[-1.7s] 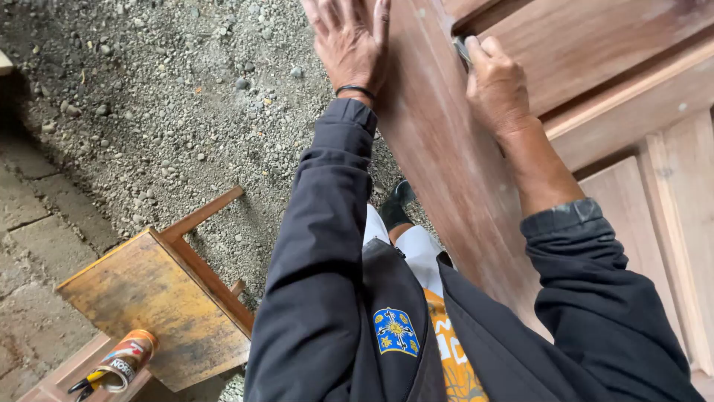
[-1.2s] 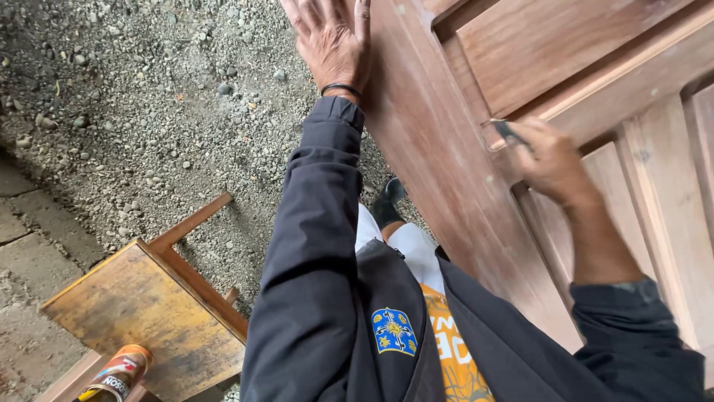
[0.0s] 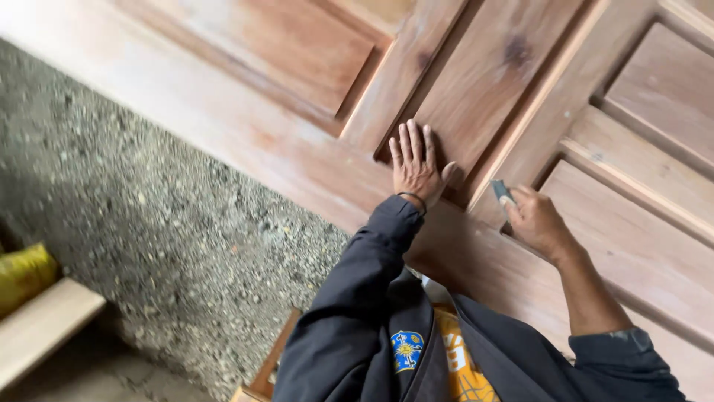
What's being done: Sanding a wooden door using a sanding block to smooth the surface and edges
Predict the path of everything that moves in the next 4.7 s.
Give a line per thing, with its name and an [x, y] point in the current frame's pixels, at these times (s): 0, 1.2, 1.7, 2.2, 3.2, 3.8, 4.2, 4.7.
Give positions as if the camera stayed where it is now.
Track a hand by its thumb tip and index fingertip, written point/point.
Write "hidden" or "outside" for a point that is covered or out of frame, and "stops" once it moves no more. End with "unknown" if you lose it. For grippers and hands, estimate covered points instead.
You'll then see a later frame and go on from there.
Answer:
small dark sanding block: [502, 192] [467, 136] outside [559, 8] [537, 32] outside outside outside
left hand: [456, 167]/[428, 130] [412, 83]/[399, 43] [410, 84]/[396, 44] [409, 83]/[396, 45] [411, 90]/[396, 52] [408, 83]/[397, 45] stops
right hand: [505, 205]/[504, 202] [463, 147]/[471, 125] outside [558, 12]/outside [530, 38]/[537, 22] outside/[524, 1] outside outside

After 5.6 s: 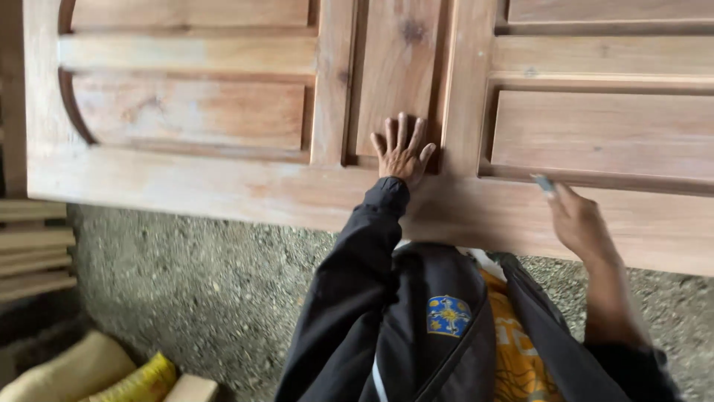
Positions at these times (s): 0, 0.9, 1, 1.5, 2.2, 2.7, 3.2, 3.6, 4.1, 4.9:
small dark sanding block: [543, 184] outside outside outside outside outside outside outside outside hidden
left hand: [433, 147]/[421, 119] [596, 232]/[563, 201] [659, 257]/[632, 232] outside outside outside outside outside outside outside
right hand: [550, 195]/[546, 196] outside outside outside outside outside outside outside outside outside

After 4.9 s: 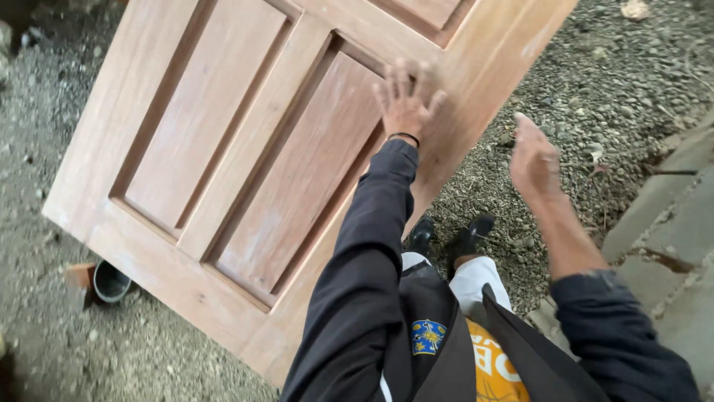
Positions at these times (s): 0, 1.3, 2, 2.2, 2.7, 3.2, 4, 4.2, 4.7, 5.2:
small dark sanding block: hidden hidden [473, 100] [482, 76] [508, 6] hidden hidden hidden hidden [408, 138]
left hand: [443, 95]/[423, 62] [360, 56]/[329, 58] [359, 62]/[328, 63] stops
right hand: [525, 134]/[519, 112] [550, 13]/[553, 10] [475, 103]/[474, 81] [505, 47]/[501, 24] [510, 3]/outside outside [479, 26]/outside [451, 52]/[447, 29] [464, 63]/[444, 50] [429, 132]/[420, 114]

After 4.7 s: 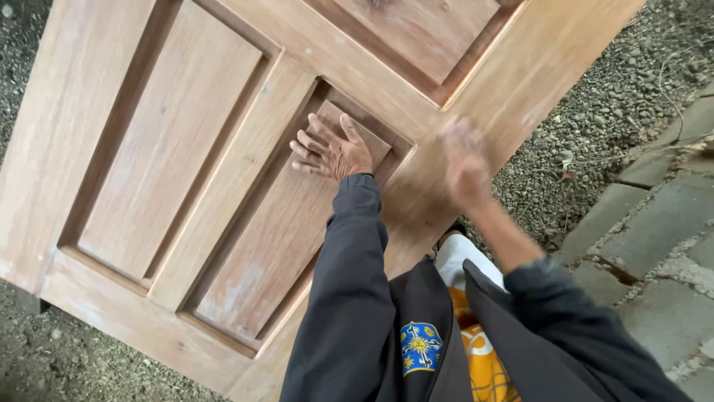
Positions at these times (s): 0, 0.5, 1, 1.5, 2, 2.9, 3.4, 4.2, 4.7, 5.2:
small dark sanding block: hidden [401, 215] [405, 219] [410, 222] [438, 232] [521, 114] [573, 40] [558, 21] [566, 5] [551, 4]
left hand: [343, 117]/[311, 118] [343, 121]/[311, 120] [342, 120]/[310, 118] [344, 119]/[312, 116] [346, 117]/[313, 115] [343, 115]/[309, 114] [336, 75]/[297, 89] [331, 75]/[294, 86] stops
right hand: [464, 147]/[444, 129] [423, 209]/[415, 191] [420, 189]/[407, 167] [419, 227]/[414, 201] [451, 232]/[437, 218] [567, 68]/[574, 41] [568, 51]/[569, 25] [571, 22]/outside [569, 16]/outside [554, 16]/outside

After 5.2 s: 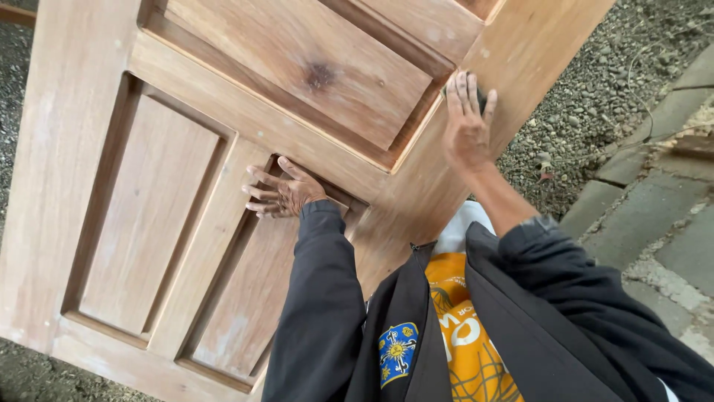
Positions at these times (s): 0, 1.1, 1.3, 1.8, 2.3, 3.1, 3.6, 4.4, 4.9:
small dark sanding block: [469, 96] [513, 25] [494, 78] [505, 71] [522, 72] [567, 59] [582, 37] [510, 86] [493, 72]
right hand: [473, 105]/[455, 71] [508, 35]/[510, 2] [489, 75]/[492, 52] [507, 77]/[504, 52] [519, 80]/[520, 51] [565, 81]/[567, 49] [583, 50]/[582, 23] [503, 87]/[510, 62] [494, 87]/[493, 51]

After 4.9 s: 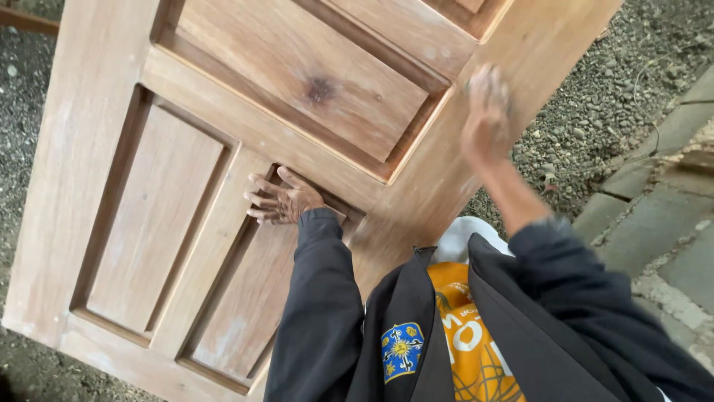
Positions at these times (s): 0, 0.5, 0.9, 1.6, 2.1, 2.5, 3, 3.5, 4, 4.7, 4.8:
small dark sanding block: [484, 89] [483, 78] [406, 22] [441, 32] [430, 37] [404, 69] [401, 92] [390, 150] [368, 154] [395, 188] [399, 182]
right hand: [485, 103]/[484, 69] [485, 91]/[472, 65] [424, 38]/[404, 15] [436, 38]/[424, 24] [425, 42]/[415, 29] [411, 75]/[389, 66] [409, 98]/[386, 89] [397, 160]/[373, 158] [380, 157]/[353, 153] [410, 188]/[387, 189] [421, 168]/[396, 178]

